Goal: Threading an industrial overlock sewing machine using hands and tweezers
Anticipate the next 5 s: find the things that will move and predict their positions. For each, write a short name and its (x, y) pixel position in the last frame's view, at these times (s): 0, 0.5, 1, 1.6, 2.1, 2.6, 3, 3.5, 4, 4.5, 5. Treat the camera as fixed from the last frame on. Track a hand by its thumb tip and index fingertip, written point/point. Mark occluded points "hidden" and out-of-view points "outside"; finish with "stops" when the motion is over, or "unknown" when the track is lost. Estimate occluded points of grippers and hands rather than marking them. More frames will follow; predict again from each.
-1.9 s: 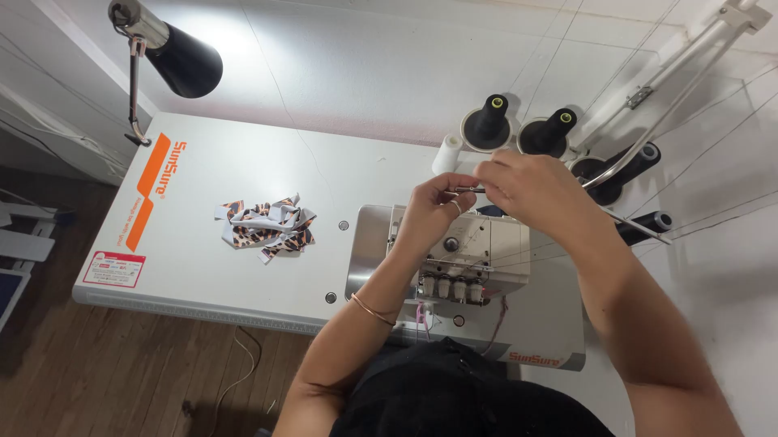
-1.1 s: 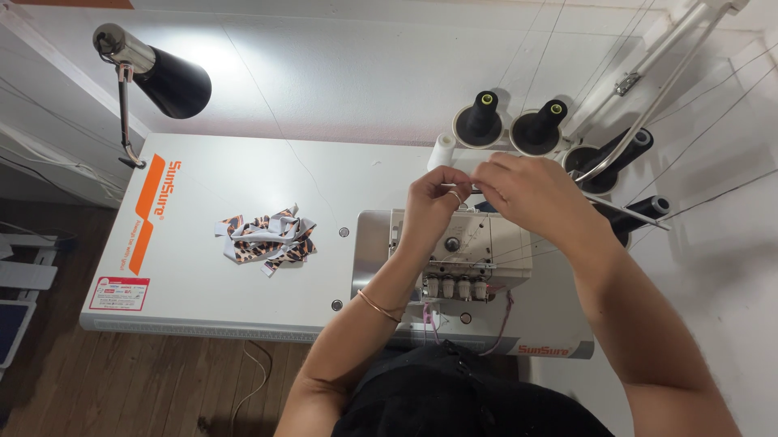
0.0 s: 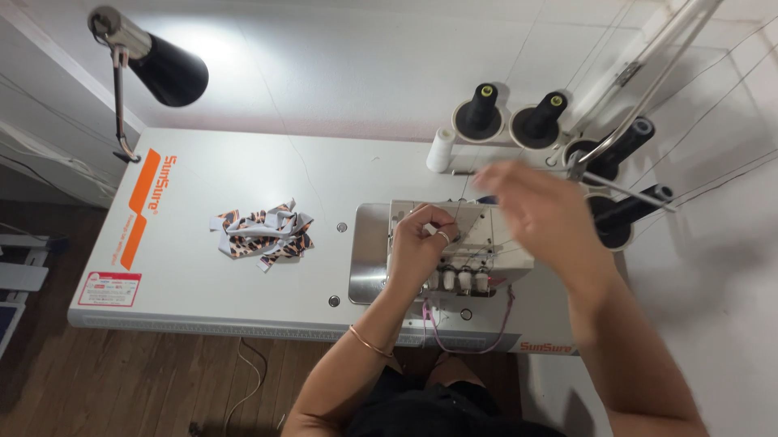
thin sewing thread: (463, 198) (447, 271) (443, 273) (446, 258) (453, 252) (444, 264) (447, 247) (449, 243) (448, 243) (445, 245) (433, 275)
left hand: (454, 229)/(454, 226) (384, 287)/(394, 278) (414, 312)/(424, 289) (436, 298)/(441, 272) (451, 268)/(459, 268) (439, 299)/(445, 293) (448, 270)/(450, 255) (449, 251)/(452, 242) (452, 251)/(455, 242) (453, 243)/(458, 242) (439, 286)/(445, 280)
right hand: (492, 187)/(473, 189) (458, 264)/(461, 265) (467, 256)/(465, 257) (482, 242)/(460, 243) (459, 238)/(466, 245) (458, 238)/(461, 238) (461, 238)/(461, 239) (457, 238)/(459, 238) (456, 239)/(458, 242) (451, 245)/(452, 249) (445, 288)/(426, 277)

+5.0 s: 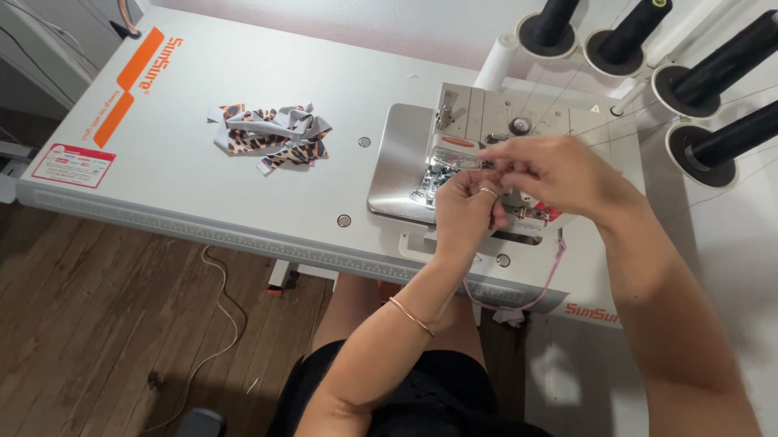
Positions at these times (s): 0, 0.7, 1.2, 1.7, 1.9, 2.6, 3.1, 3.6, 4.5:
thin sewing thread: (489, 166) (502, 142) (498, 144) (498, 134) (499, 154) (460, 176) (469, 184) (462, 182) (490, 204)
left hand: (491, 188)/(500, 181) (501, 158)/(506, 150) (497, 156)/(504, 150) (496, 145)/(504, 149) (505, 168)/(507, 179) (434, 195)/(436, 199) (450, 208)/(450, 212) (439, 208)/(441, 214) (454, 246)/(462, 249)
right hand: (504, 180)/(483, 160) (509, 125)/(520, 132) (503, 128)/(512, 136) (507, 134)/(503, 132) (545, 117)/(537, 105) (485, 166)/(488, 158) (504, 165)/(500, 165) (491, 158)/(484, 161) (506, 201)/(504, 200)

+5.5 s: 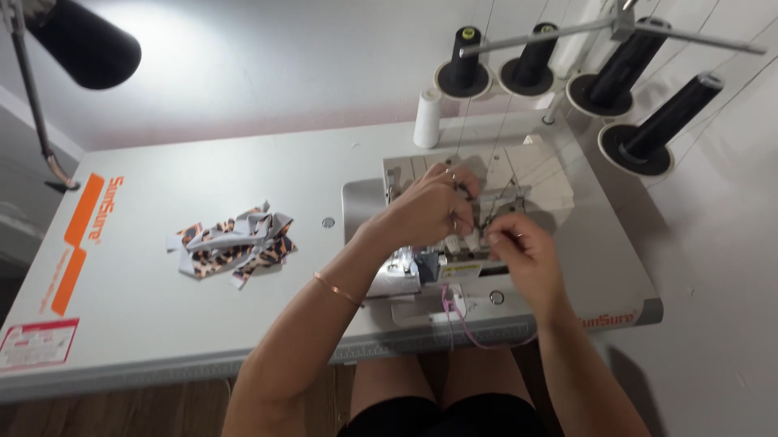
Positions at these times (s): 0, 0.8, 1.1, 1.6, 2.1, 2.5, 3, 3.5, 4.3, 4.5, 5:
thin sewing thread: (481, 228) (479, 221) (479, 221) (478, 226) (477, 230) (475, 234) (478, 235) (502, 240) (477, 225) stops
left hand: (473, 238)/(473, 229) (479, 225)/(484, 218) (475, 225)/(480, 218) (478, 229)/(476, 228) stops
right hand: (493, 232)/(490, 235) (481, 216)/(486, 222) (484, 213)/(488, 222) (489, 219)/(491, 230) (482, 223)/(484, 233) (485, 235)/(484, 250) (492, 238)/(494, 241) (532, 254)/(538, 243) (484, 221)/(485, 225) (477, 221)/(477, 224) (478, 219)/(478, 225)

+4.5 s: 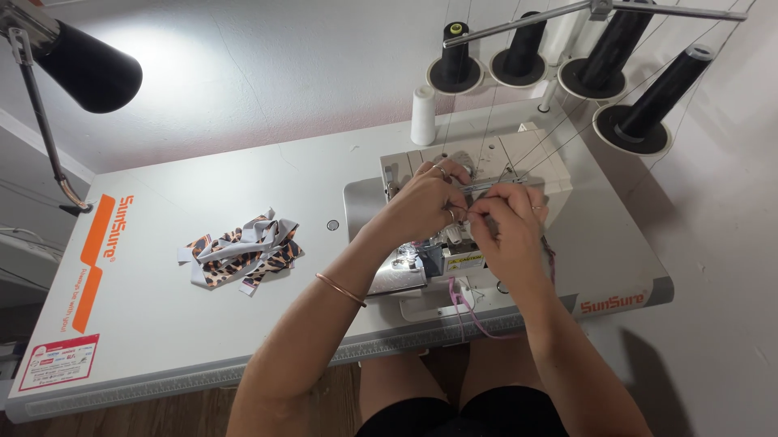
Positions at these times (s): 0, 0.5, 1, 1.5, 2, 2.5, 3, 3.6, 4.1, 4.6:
right hand: (472, 210)/(472, 213) (473, 208)/(474, 214) (469, 214)/(469, 218) (455, 220)/(461, 226) (470, 213)/(472, 219) (469, 216)/(473, 219) (479, 223)/(477, 223) (460, 228)/(462, 229) (470, 215)/(467, 217) (470, 213)/(470, 216)

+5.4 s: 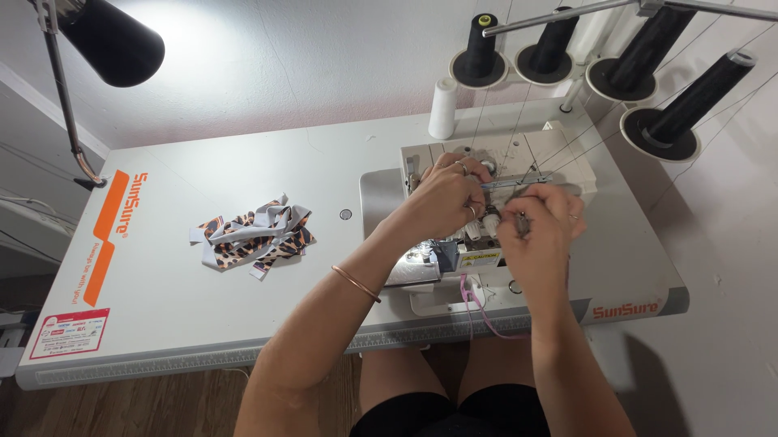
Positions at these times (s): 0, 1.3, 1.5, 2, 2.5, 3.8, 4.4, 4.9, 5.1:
thin sewing thread: (492, 214) (507, 215) (494, 213) (535, 217) (491, 212) (516, 262) (469, 290) (454, 272) hidden
left hand: (478, 212)/(480, 212) (478, 211)/(480, 212) (480, 210)/(481, 208) (473, 204)/(478, 211) (480, 209)/(483, 207) (484, 211)/(510, 194) (387, 286)/(398, 276) (394, 249)/(421, 237) (380, 213)/(384, 190)
right hand: (508, 218)/(509, 217) (538, 210)/(541, 220) (497, 220)/(503, 203) (591, 222)/(595, 242) (499, 215)/(502, 194) (538, 289)/(534, 288) (569, 321)/(576, 293) (492, 296)/(490, 284) (451, 299)/(450, 283)

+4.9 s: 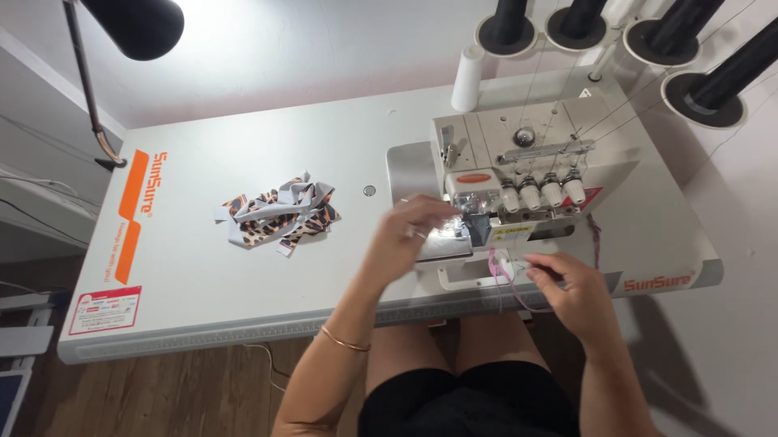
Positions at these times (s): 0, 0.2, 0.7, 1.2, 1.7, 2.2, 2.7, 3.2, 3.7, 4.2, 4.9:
thin sewing thread: (491, 245) hidden hidden hidden hidden hidden (504, 229) (555, 236) (559, 238) (562, 257) (579, 255)
left hand: (433, 222)/(462, 210) (416, 186)/(420, 163) (471, 146)/(450, 131) (472, 147)/(458, 136) (450, 214)/(443, 205) (441, 200)/(436, 203) (438, 200)/(430, 203) (419, 207)/(429, 201) (423, 198)/(424, 194) (486, 215)/(492, 211) (500, 216)/(521, 171)
right hand: (527, 269)/(525, 257) (486, 273)/(484, 257) (466, 273)/(466, 232) (430, 311)/(420, 259) (457, 304)/(444, 284) (460, 293)/(454, 286) (507, 239)/(506, 245) (625, 273)/(619, 273) (623, 280)/(614, 275) (601, 304)/(598, 298) (608, 296)/(602, 295)

